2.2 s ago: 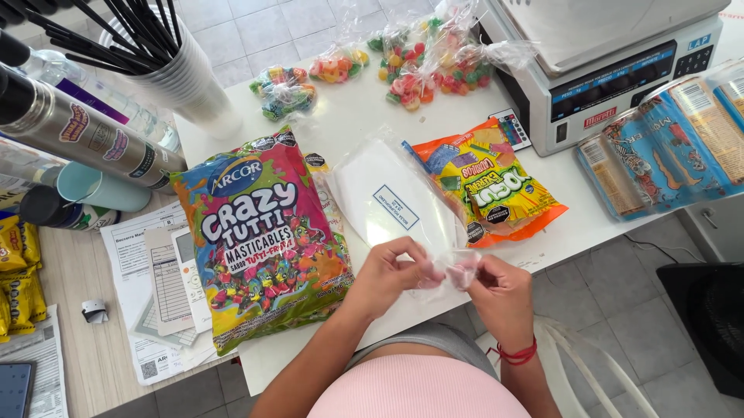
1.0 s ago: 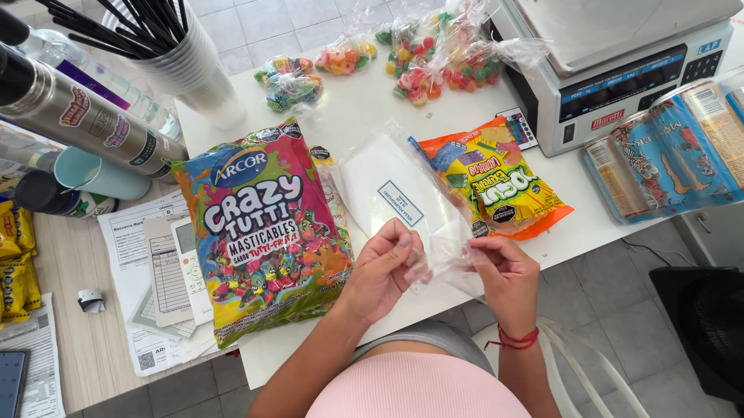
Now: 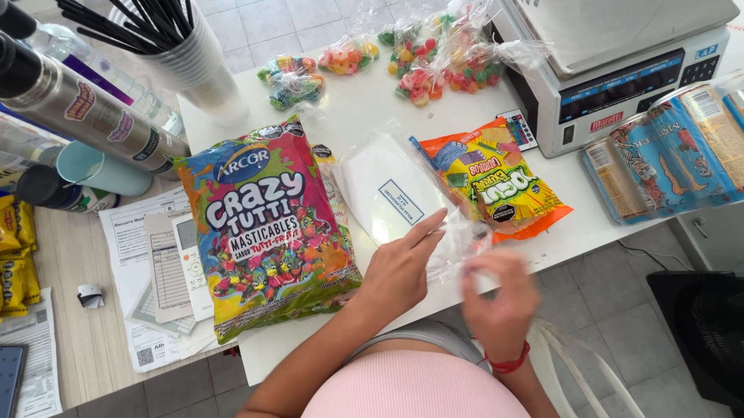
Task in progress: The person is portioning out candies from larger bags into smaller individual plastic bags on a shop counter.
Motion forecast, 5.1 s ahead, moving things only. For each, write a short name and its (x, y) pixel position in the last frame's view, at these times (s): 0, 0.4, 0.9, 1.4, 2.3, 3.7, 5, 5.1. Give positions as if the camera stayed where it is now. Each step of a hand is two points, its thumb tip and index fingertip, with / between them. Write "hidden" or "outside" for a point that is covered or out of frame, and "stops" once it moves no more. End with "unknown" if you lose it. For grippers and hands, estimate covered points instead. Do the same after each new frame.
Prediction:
small clear plastic bag: (453, 246) (470, 235) (446, 239) (434, 238) (437, 237) (450, 236) (450, 247) (450, 243)
handful of gummy brick candies: hidden hidden hidden hidden hidden hidden (462, 263) (440, 244)
left hand: (414, 262)/(439, 235) (469, 288)/(496, 279) (414, 249)/(437, 229) (395, 238)/(411, 214) (402, 249)/(421, 224) (419, 254)/(440, 213) (425, 256)/(449, 218) (423, 257)/(447, 218)
right hand: (469, 265)/(470, 266) (452, 221)/(487, 185) (433, 274)/(445, 233) (511, 226)/(496, 209) (493, 218)/(503, 200) (491, 201)/(500, 200) (468, 284)/(466, 248) (449, 258)/(449, 228)

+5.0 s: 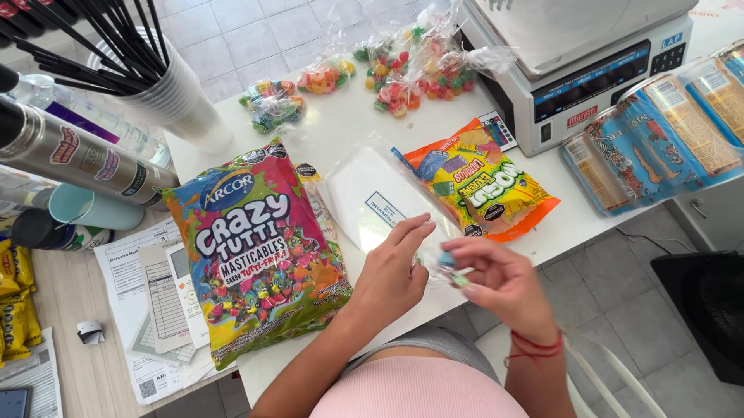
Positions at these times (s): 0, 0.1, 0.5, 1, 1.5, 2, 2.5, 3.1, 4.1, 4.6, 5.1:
handful of gummy brick candies: (451, 268) (428, 251) (410, 250) stops
left hand: (413, 265)/(434, 225) (412, 265)/(432, 225) (399, 265)/(418, 220) (398, 267)/(417, 221) (399, 269)/(417, 220) (399, 269)/(420, 222) (403, 269)/(423, 223) (403, 269)/(423, 224) (402, 265)/(419, 219) stops
right hand: (458, 289)/(454, 253) (438, 264)/(436, 234) (515, 238)/(501, 217) (462, 193)/(479, 192) (480, 185)/(482, 185) (483, 203)/(486, 214) (485, 207)/(495, 194) (498, 206)/(494, 200) (475, 216)/(479, 205) (473, 214)/(467, 206) (478, 214)/(468, 203)

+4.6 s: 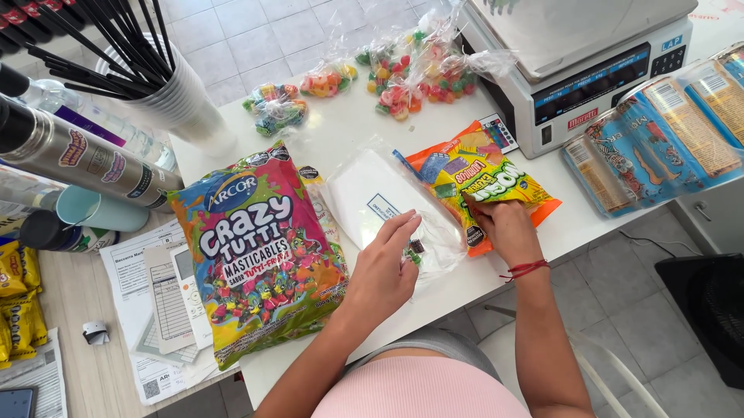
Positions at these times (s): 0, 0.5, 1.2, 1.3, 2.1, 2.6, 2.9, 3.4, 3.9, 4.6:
small clear plastic bag: (435, 245) (435, 247) (434, 250) (435, 249) (434, 264) (424, 243) (424, 196) (466, 169) (458, 182) (449, 186)
handful of gummy brick candies: (414, 251) (414, 252) (414, 255) (414, 255) (416, 262) hidden hidden hidden (434, 219) (434, 213)
left hand: (403, 266)/(420, 219) (404, 270)/(421, 223) (403, 271)/(422, 225) (404, 272)/(421, 226) (400, 285)/(425, 241) (398, 247)/(404, 191) (407, 208)/(393, 154) (482, 187)/(444, 116) (434, 245)/(430, 192) (435, 225)/(422, 202)
right hand: (475, 216)/(468, 209) (479, 217)/(469, 206) (471, 209)/(472, 201) (470, 209)/(473, 202) (485, 216)/(490, 204) (476, 213)/(484, 211) (480, 209)/(485, 206) (435, 216)/(438, 194) (460, 217)/(445, 190) (451, 216)/(444, 200)

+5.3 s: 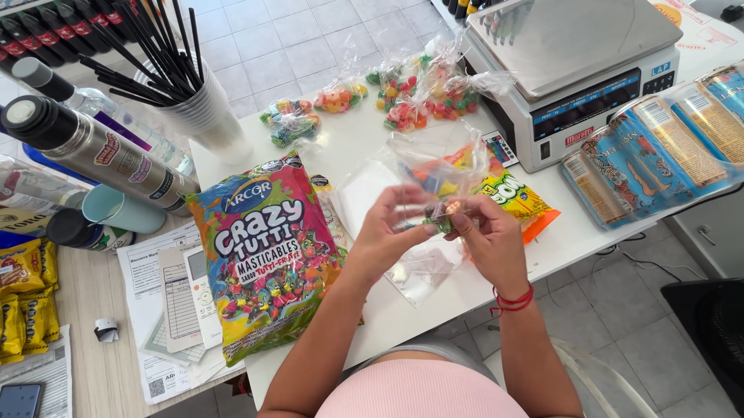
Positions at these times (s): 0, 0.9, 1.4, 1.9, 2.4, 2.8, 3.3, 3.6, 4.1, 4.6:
small clear plastic bag: (442, 192) (424, 239) (421, 239) stops
handful of gummy brick candies: (439, 218) (410, 241) (408, 242) (405, 242) (407, 240) (405, 242) hidden hidden hidden hidden
left hand: (436, 232)/(419, 192) (399, 236)/(409, 224) (396, 248)/(412, 227) (388, 247)/(401, 211) (390, 247)/(404, 210) stops
right hand: (454, 212)/(451, 207) (473, 222)/(479, 216) (481, 224)/(476, 218) (450, 223)/(445, 218) (465, 200)/(477, 208) (485, 219)/(486, 216) (432, 217)/(423, 200) (489, 239)/(472, 213) (466, 214)/(465, 209) (466, 215)/(464, 209)

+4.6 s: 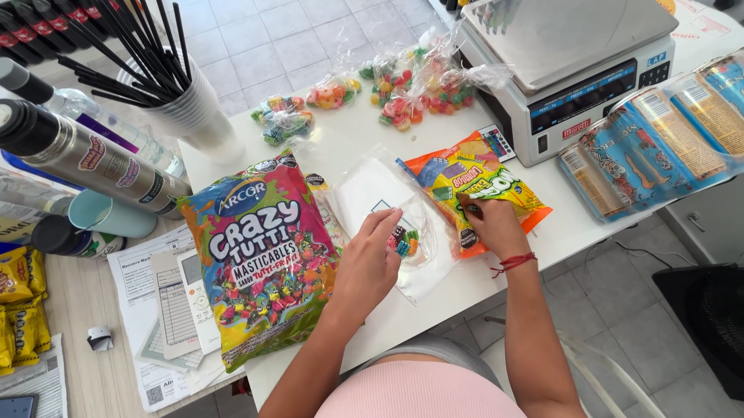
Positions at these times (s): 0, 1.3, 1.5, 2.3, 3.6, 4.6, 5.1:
small clear plastic bag: (417, 240) (415, 244) (418, 237) (403, 216) (429, 236) (423, 235) (421, 239)
left hand: (389, 254)/(400, 213) (396, 234)/(408, 195) (407, 226)/(417, 179) (405, 253)/(392, 208) (426, 257)/(442, 231) (420, 234)/(432, 235) (407, 209)/(408, 205)
right hand: (465, 211)/(463, 206) (465, 223)/(462, 227) (437, 257)/(426, 224) (441, 189)/(449, 193) (424, 179)/(438, 125) (414, 244)/(435, 248) (414, 257)/(415, 251)

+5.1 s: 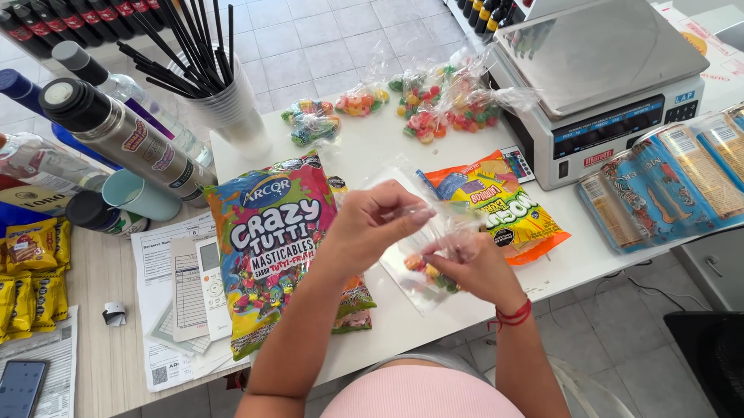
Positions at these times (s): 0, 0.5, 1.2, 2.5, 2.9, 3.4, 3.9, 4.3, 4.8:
small clear plastic bag: (436, 250) (432, 249) (440, 253) (428, 315) (434, 247) (428, 287) (398, 304) (393, 300) (409, 294)
left hand: (427, 217)/(428, 214) (443, 278)/(437, 204) (469, 200)/(471, 203) (455, 245)/(458, 238) (455, 308)/(451, 321) (406, 276)/(414, 280) (405, 255)/(408, 275) (417, 260)/(414, 275) (415, 268)/(416, 265)
right hand: (427, 267)/(428, 261) (428, 253)/(468, 261) (433, 261)/(436, 257) (428, 315)/(405, 301) (449, 259)/(439, 215) (439, 278)/(449, 294) (426, 274)/(418, 255) (429, 284)/(428, 287) (434, 282)/(435, 280)

